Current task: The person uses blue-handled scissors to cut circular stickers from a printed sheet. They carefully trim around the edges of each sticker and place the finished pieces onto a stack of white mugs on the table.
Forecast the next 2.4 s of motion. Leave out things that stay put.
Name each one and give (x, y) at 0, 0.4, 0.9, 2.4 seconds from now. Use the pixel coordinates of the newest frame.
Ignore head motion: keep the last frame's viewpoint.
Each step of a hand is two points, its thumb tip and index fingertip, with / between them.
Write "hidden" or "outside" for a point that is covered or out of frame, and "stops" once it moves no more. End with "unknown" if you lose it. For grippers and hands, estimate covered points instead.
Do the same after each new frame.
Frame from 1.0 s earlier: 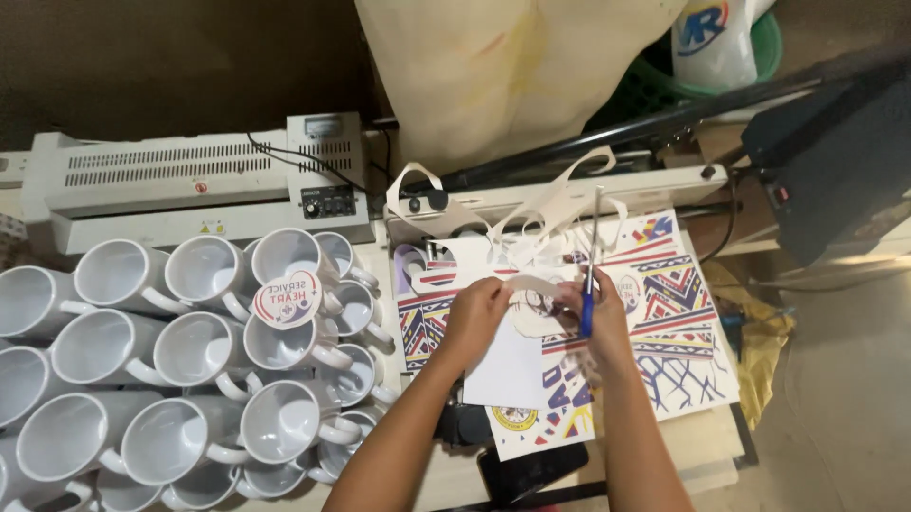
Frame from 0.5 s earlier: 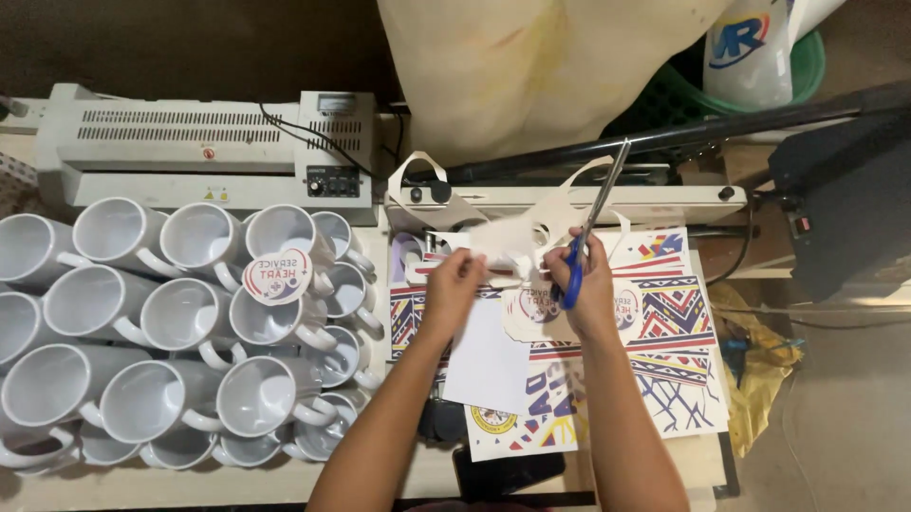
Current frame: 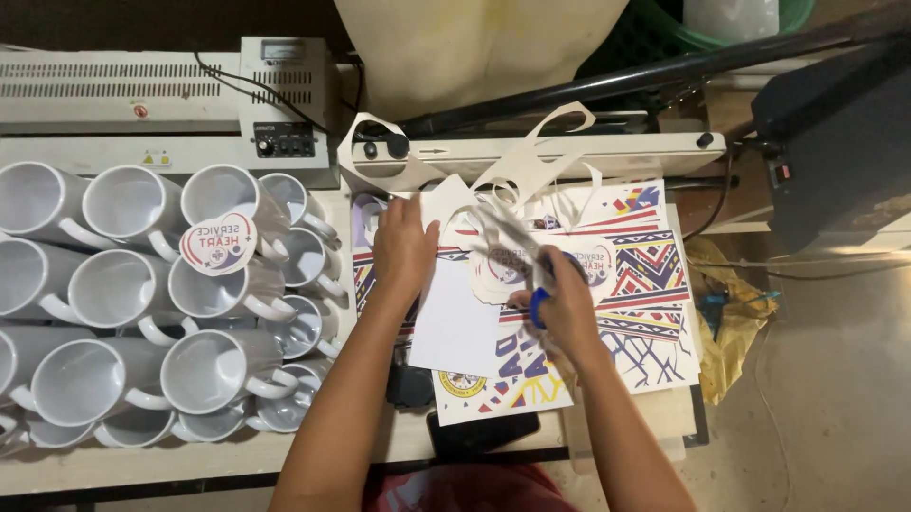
blue-handled scissors: (530, 263) (523, 263) (547, 246) (499, 263)
printed heart sticker piece: (503, 270) (504, 266) (514, 261) (474, 243)
left hand: (436, 224)/(412, 191) (490, 266)/(490, 260) (487, 258)/(481, 241) (471, 250)/(477, 241)
right hand: (512, 295)/(541, 255) (507, 294)/(540, 252) (524, 277)/(550, 251) (483, 295)/(504, 251)

